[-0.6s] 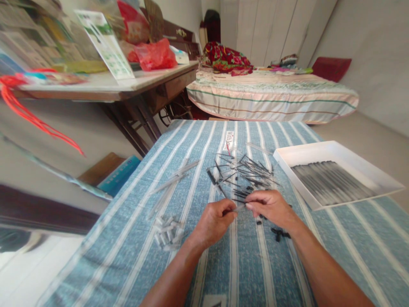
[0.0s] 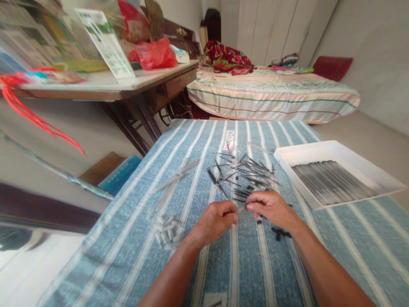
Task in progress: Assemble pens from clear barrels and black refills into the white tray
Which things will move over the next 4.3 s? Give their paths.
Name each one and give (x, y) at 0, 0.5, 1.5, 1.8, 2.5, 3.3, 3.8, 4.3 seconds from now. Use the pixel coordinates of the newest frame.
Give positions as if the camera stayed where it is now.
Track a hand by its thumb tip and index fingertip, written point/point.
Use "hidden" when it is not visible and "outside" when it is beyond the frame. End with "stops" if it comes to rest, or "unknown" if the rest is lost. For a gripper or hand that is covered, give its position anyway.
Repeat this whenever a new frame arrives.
right hand: (248, 207)/(247, 211) (248, 208)/(247, 212) (247, 208)/(249, 213) (247, 207)/(250, 213) (247, 209)/(246, 211) (246, 206)/(253, 215) (245, 203)/(257, 216) (247, 205)/(251, 214)

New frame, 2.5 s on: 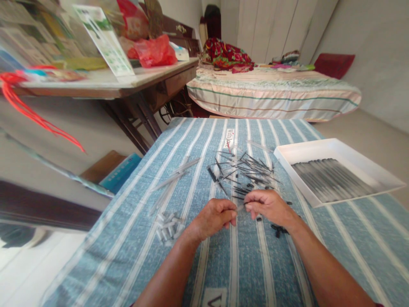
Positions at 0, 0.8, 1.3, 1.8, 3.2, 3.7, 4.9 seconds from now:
right hand: (246, 206)/(245, 208) (246, 203)/(252, 212) (245, 201)/(256, 214) (246, 202)/(251, 211) (246, 205)/(249, 211) (245, 203)/(256, 217) (245, 206)/(249, 209)

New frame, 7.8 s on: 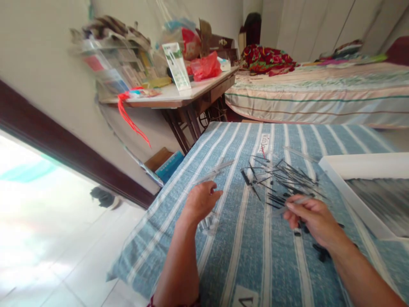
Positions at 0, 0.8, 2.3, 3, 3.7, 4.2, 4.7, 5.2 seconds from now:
pile of translucent pen caps: (206, 223) hidden (236, 179) (250, 177) stops
translucent pen cap: hidden hidden hidden (266, 203) (267, 203) (267, 205) (259, 199) (261, 200)
left hand: (218, 191)/(217, 194) (227, 215)/(224, 198) (249, 193)/(250, 196) (269, 206)/(269, 206) (268, 203)/(270, 206) (267, 203)/(271, 202) (260, 195)/(257, 195) (259, 193)/(256, 196)
right hand: (287, 204)/(286, 205) (291, 200)/(288, 202) (291, 198)/(289, 201) (302, 197)/(298, 195) (299, 197)/(296, 196) (296, 198)/(293, 196) (295, 205)/(291, 202) (291, 207)/(285, 202)

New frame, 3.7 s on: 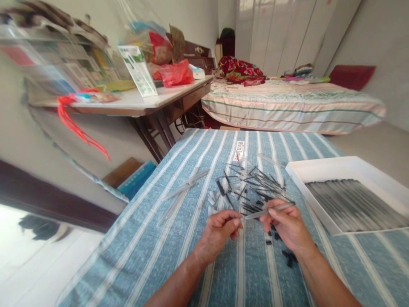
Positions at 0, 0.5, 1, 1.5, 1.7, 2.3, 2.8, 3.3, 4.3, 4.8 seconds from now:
translucent pen cap: (240, 220) (240, 222) (232, 217) (235, 217) (237, 217) (246, 221) (247, 221) (247, 221) (247, 219) (253, 221)
left hand: (241, 220)/(243, 222) (240, 220)/(245, 217) (233, 211)/(231, 211) (232, 210)/(230, 213) (233, 211)/(230, 215) (244, 224)/(246, 229) (245, 223)/(246, 234) (245, 223)/(246, 235) (246, 222)/(246, 235) (235, 216)/(237, 220)
right hand: (269, 211)/(266, 209) (267, 211)/(264, 209) (265, 220)/(262, 217) (262, 222)/(257, 217) (261, 220)/(257, 216) (263, 215)/(260, 214) (260, 213)/(259, 212) (260, 212)/(259, 212) (259, 209)/(257, 210) (262, 205)/(259, 210)

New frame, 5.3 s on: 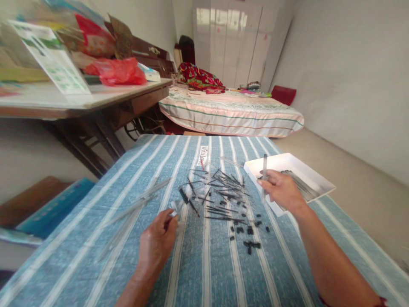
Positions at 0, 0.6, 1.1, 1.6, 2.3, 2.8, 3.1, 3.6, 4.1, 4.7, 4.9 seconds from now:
clear pen barrel with refill: (265, 176) (308, 183) hidden hidden hidden hidden hidden hidden hidden hidden hidden
clear pen barrel: hidden hidden hidden hidden (133, 221) (138, 217) (154, 220) (175, 214) (187, 223) (191, 228) (192, 230)
left hand: (177, 216)/(176, 212) (173, 216)/(172, 213) (170, 218)/(171, 217) (173, 222)/(177, 218) (133, 225)/(135, 220) (133, 231)/(134, 233) (146, 232)/(147, 234) (170, 226)/(172, 230) (180, 234)/(187, 227) (184, 237)/(193, 235) (184, 239)/(194, 237)
right hand: (259, 181)/(258, 177) (297, 181)/(298, 180) (295, 184)/(298, 183) (223, 218)/(221, 220) (221, 226)/(221, 228) (218, 228)/(219, 230) (222, 223)/(222, 226) (223, 225)/(224, 228) (223, 222)/(221, 222) (227, 217)/(222, 216) (225, 219)/(221, 217)

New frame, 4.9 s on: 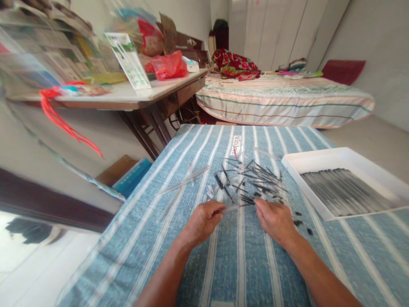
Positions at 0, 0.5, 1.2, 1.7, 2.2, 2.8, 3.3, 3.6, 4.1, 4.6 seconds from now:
clear pen barrel: (228, 209) (233, 217) (209, 195) (210, 192) (218, 200) (240, 218) (247, 222) (249, 218) stops
black pen refill: (247, 205) (239, 213) (209, 200) (209, 197) hidden hidden hidden hidden hidden hidden
small black end plug: hidden hidden hidden hidden hidden (286, 207) (263, 203) (264, 211) (264, 216) (265, 216)
left hand: (221, 216)/(229, 215) (229, 227)/(231, 232) (212, 202)/(213, 197) (215, 196)/(217, 188) (226, 200)/(223, 181) (250, 217)/(249, 201) (255, 221)/(255, 210) stops
right hand: (260, 206)/(254, 204) (250, 214)/(244, 211) (223, 217)/(222, 212) (220, 213)/(217, 212) (259, 219)/(257, 215) (289, 216)/(287, 212) (263, 211)/(259, 205) (262, 214)/(265, 208) (263, 215)/(262, 211) (268, 216)/(263, 212)

